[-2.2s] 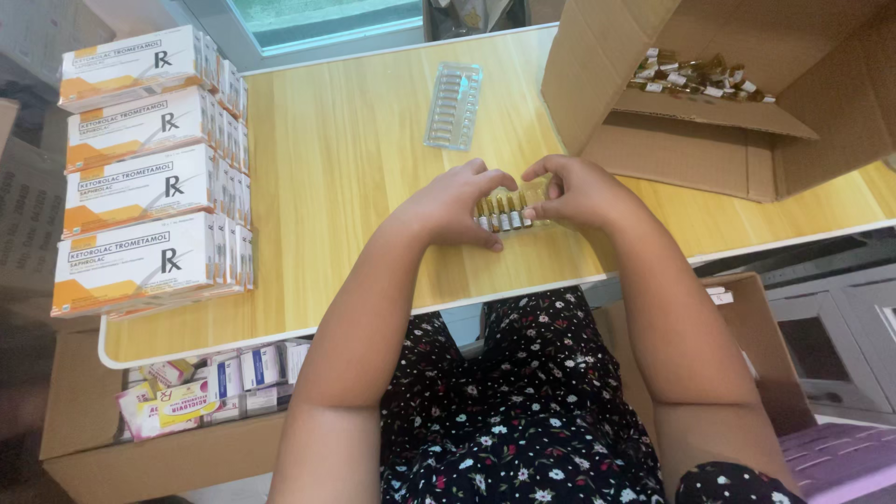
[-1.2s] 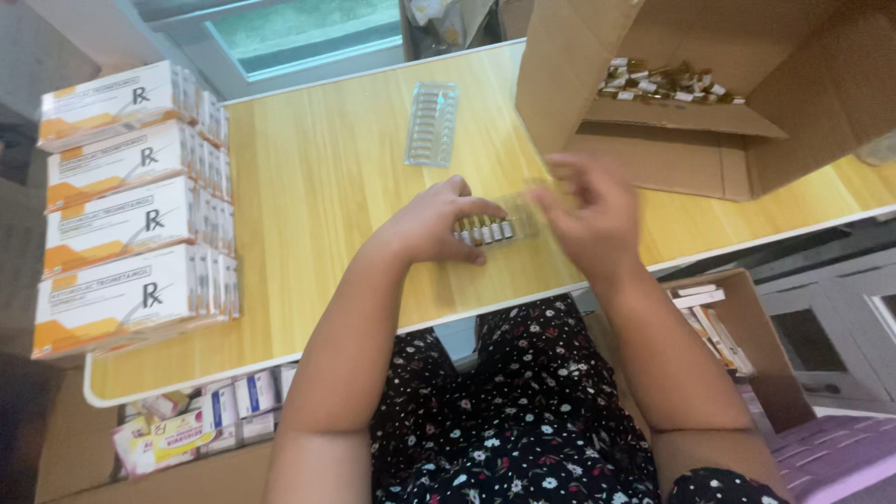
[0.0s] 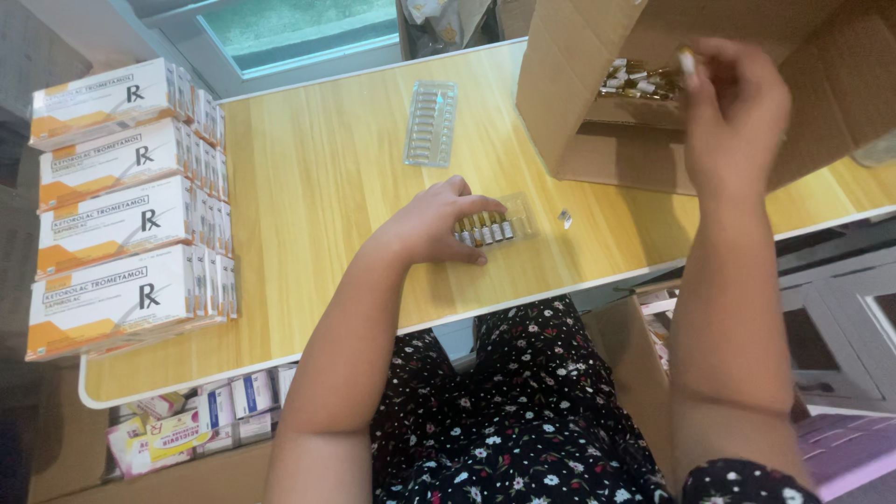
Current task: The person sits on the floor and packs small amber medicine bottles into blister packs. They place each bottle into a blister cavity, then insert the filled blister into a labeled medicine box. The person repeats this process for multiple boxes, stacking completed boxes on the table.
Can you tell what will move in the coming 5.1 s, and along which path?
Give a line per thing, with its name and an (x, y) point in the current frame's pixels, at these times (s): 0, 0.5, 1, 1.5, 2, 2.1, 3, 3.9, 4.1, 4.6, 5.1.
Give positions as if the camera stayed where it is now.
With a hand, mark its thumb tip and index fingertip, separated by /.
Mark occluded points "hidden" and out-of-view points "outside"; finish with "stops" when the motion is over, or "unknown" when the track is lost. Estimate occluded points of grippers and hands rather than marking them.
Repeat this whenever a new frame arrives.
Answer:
clear blister tray with amber ampoules: (484, 227) (486, 229) (487, 235) (484, 232) (480, 237) (480, 237) (484, 231) (484, 234) (483, 231) (475, 202) (429, 239)
amber ampoule with white label: (687, 63) (533, 229) (518, 232) stops
amber ampoule with white label: hidden hidden hidden hidden hidden hidden (530, 222) (524, 232) (516, 232) (495, 232) (474, 231)
left hand: (477, 267)/(503, 213) (476, 269)/(504, 215) (476, 270)/(501, 211) (475, 270)/(501, 209) (477, 270)/(498, 206) (476, 272)/(498, 208) (477, 270)/(503, 207) (477, 270)/(500, 207) (478, 269)/(499, 206) (570, 276)/(599, 217) (716, 412)/(729, 406)
right hand: (690, 76)/(695, 49) (538, 231)/(524, 197) (518, 234)/(517, 198) (533, 214)/(543, 201) (619, 89)/(624, 63) (612, 94)/(617, 65) (536, 214)/(540, 199) (518, 222)/(516, 205) (522, 217)/(515, 211) outside (801, 314)/(800, 315)

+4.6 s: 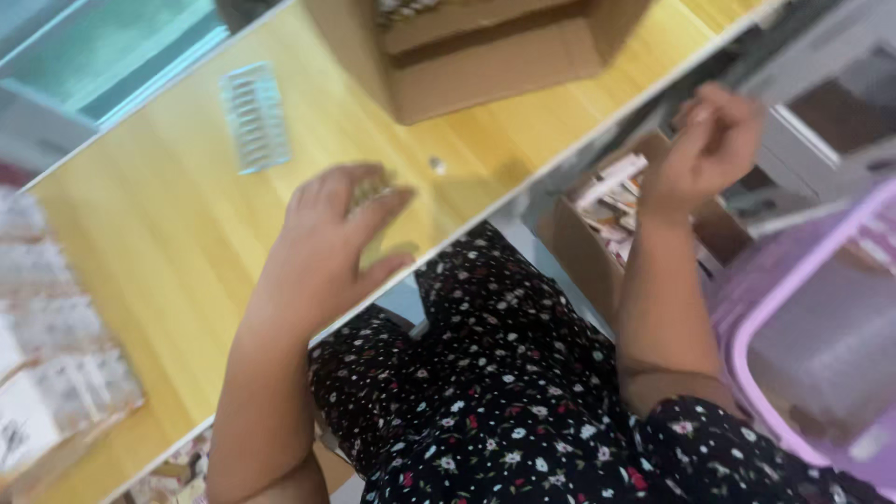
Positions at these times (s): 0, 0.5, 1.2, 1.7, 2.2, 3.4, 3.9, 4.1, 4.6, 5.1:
clear blister tray with amber ampoules: (367, 193) (336, 247) (336, 247) (336, 247) (336, 247) (314, 273) (312, 260) (303, 253) (311, 261) hidden
amber ampoule with white label: (385, 221) (385, 221) (385, 221) (385, 221) (385, 221) (312, 281) (305, 271) hidden hidden hidden
amber ampoule with white label: (394, 215) (394, 215) (394, 215) (394, 215) (394, 215) (325, 282) (319, 273) hidden hidden hidden
amber ampoule with white label: (397, 216) (377, 223) (377, 223) (377, 223) (377, 223) (358, 277) (351, 268) hidden hidden hidden
white and orange medicine box: hidden hidden (718, 204) (527, 200) (105, 382) (146, 257) (151, 256) (173, 246) (201, 233) (223, 229)
left hand: (406, 267)/(403, 199) (611, 329)/(621, 319) (595, 314)/(605, 302) (419, 350)/(362, 258) (85, 441)/(105, 325) (79, 292)/(150, 222) (89, 293)/(161, 220) (108, 277)/(184, 212) (132, 240)/(227, 196) (164, 228)/(252, 197)
right hand: (708, 105)/(705, 102) (695, 188)/(694, 189) (708, 215)/(707, 208) (495, 268)/(506, 240) (296, 349)/(296, 318) (273, 325)/(275, 258) (264, 311)/(267, 250) (223, 305)/(229, 232) (247, 300)/(260, 237) (254, 295)/(253, 240)

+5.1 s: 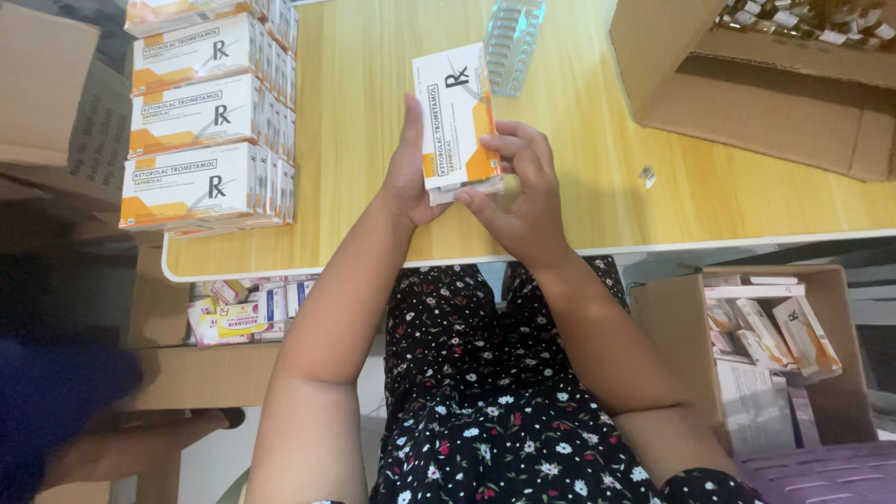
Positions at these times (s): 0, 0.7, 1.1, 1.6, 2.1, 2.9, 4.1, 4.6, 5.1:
white and orange medicine box: (455, 120) (456, 112) (547, 95) (502, 127) (498, 130) (498, 129) (498, 126) (492, 128) (488, 126)
left hand: (404, 101)/(479, 101) (470, 142)/(494, 132) (465, 227)/(518, 193) (486, 143)/(445, 85) (486, 138)/(461, 91) (487, 138)/(431, 81) (484, 142)/(447, 80) (485, 139)/(450, 83) (483, 134)/(456, 96)
right hand: (462, 193)/(487, 141) (513, 168)/(542, 121) (579, 73)/(573, 41) (519, 61)/(512, 22) (536, 73)/(527, 60) (500, 82)/(517, 75) (521, 60)/(519, 50) (493, 89)/(505, 72) (494, 88)/(505, 79)

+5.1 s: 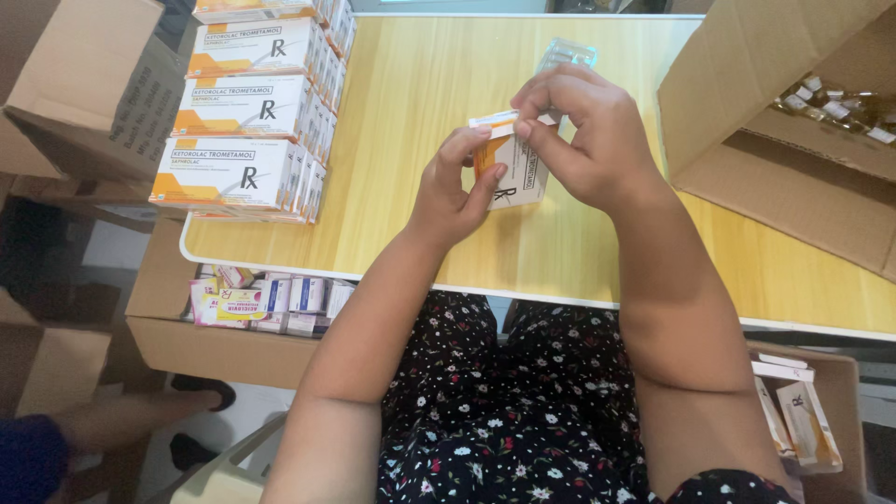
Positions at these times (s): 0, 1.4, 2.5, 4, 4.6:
right hand: (521, 125)/(531, 118) (528, 140)/(530, 122) (534, 109)/(544, 111) (522, 101)/(522, 101) (519, 111)/(521, 111)

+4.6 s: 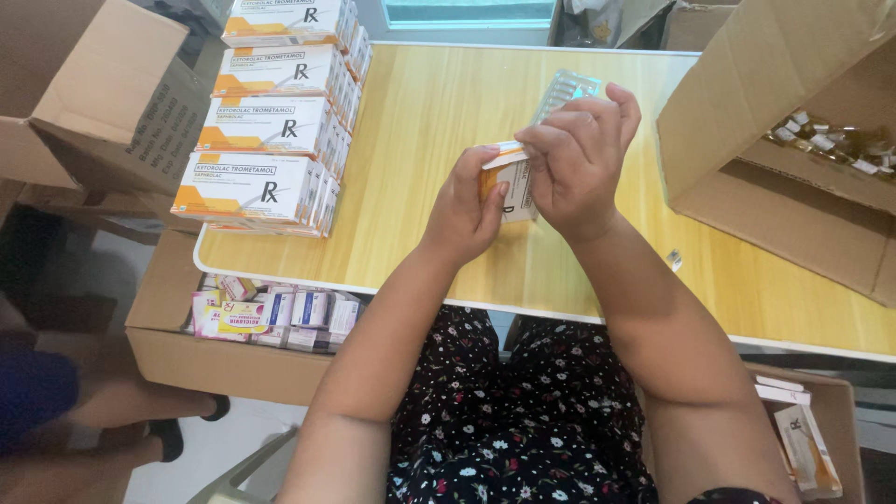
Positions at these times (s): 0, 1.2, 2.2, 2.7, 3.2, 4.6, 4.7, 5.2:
left hand: (502, 185)/(490, 149) (493, 182)/(480, 153) (488, 182)/(475, 155) (486, 180)/(472, 153) (491, 176)/(477, 145) (501, 181)/(473, 153) (500, 180)/(468, 144) (500, 180)/(481, 140)
right hand: (525, 138)/(527, 137) (568, 115)/(578, 115) (575, 114)/(572, 117) (574, 135)/(574, 130) (601, 128)/(598, 137) (531, 146)/(536, 136) (530, 146)/(536, 141) (558, 159)/(535, 143)

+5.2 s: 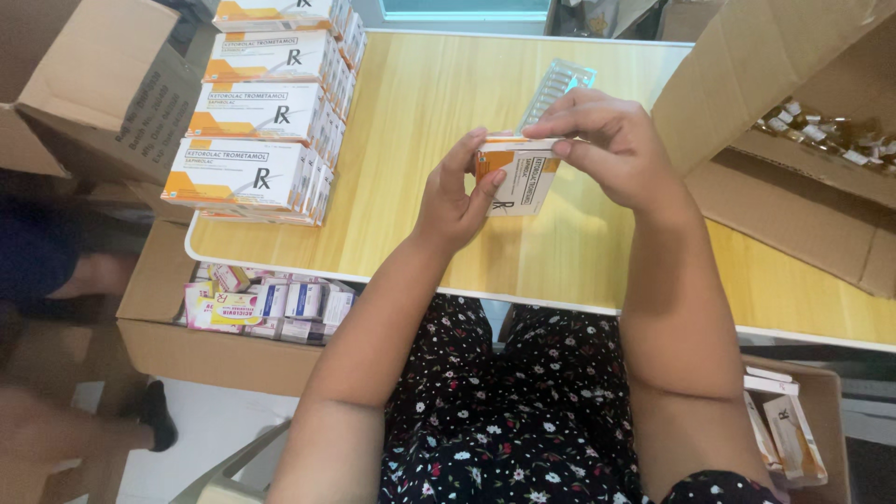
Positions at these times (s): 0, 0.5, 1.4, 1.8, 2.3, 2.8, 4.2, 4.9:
white and orange medicine box: (517, 175) (514, 177) (502, 180) (498, 177) (495, 177) (494, 181) (499, 179) (523, 189)
left hand: (500, 174)/(482, 133) (495, 173)/(479, 138) (507, 180)/(480, 136) (533, 222)/(497, 154) (533, 224)/(492, 155) (529, 234)/(492, 160) (522, 213)/(496, 149) (546, 229)/(533, 159)
right hand: (558, 152)/(535, 136) (557, 164)/(542, 139) (538, 171)/(539, 150) (527, 197)/(500, 123) (523, 195)/(506, 139) (518, 195)/(517, 150) (516, 187)/(514, 155) (538, 157)/(544, 132)

